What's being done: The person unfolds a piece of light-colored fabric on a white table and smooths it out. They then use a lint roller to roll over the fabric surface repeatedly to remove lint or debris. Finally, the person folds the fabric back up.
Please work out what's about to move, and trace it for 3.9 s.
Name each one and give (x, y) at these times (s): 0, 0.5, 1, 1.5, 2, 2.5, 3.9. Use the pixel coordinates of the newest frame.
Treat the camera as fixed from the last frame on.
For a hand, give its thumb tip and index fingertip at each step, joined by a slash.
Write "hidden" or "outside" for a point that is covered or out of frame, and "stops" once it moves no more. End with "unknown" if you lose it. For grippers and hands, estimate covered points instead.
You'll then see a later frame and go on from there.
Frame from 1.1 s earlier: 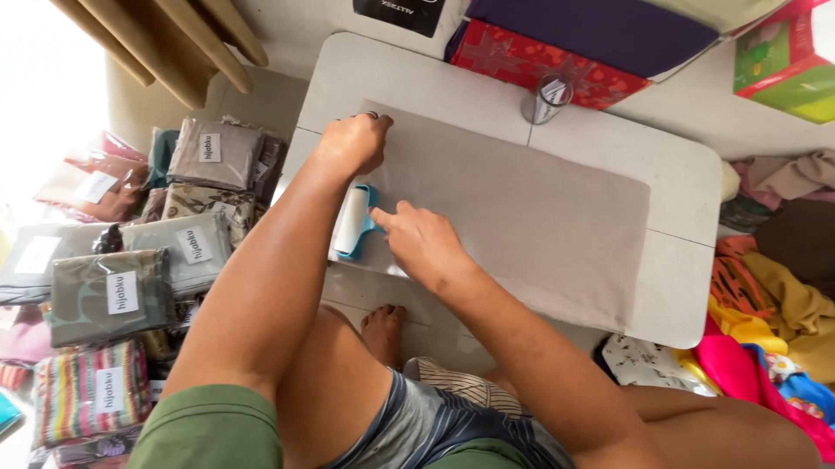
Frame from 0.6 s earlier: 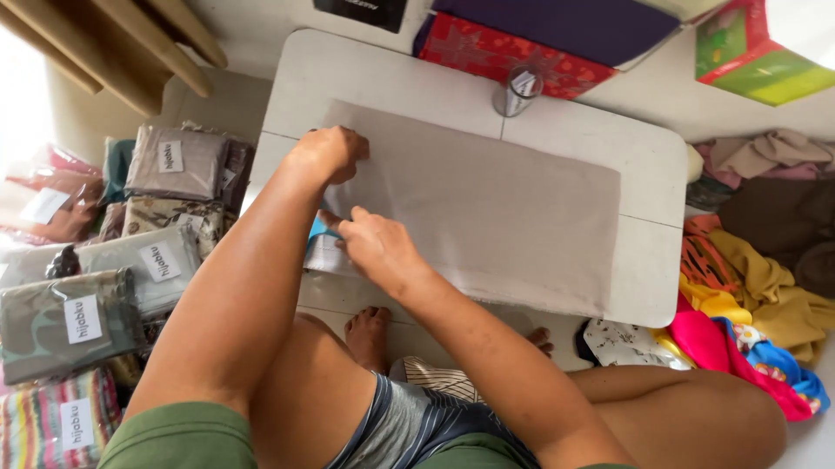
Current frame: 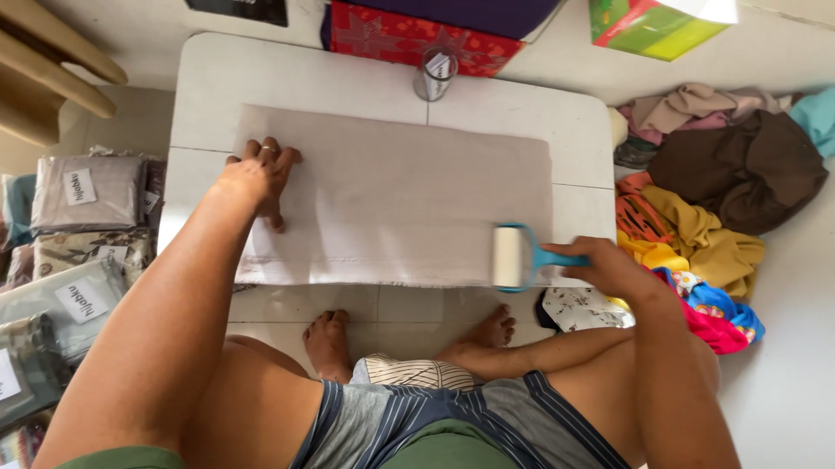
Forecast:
light gray-beige fabric: (394, 198) (394, 198) (394, 198) (421, 210) (422, 204) (433, 217) (540, 165)
blue-handled lint roller: (524, 257) (710, 91) (676, 40) (700, 37) stops
left hand: (278, 230)/(294, 162) (293, 180)/(293, 148) (299, 142)/(308, 124) (291, 147)/(298, 127) (285, 142)/(288, 125) (272, 190)/(278, 178) (278, 79)/(284, 54)
right hand: (562, 275)/(542, 248) (710, 168)/(751, 104) (655, 52)/outside (517, 169)/(512, 152) (544, 161)/(546, 141) (570, 214)/(574, 204) (690, 145)/(695, 121)

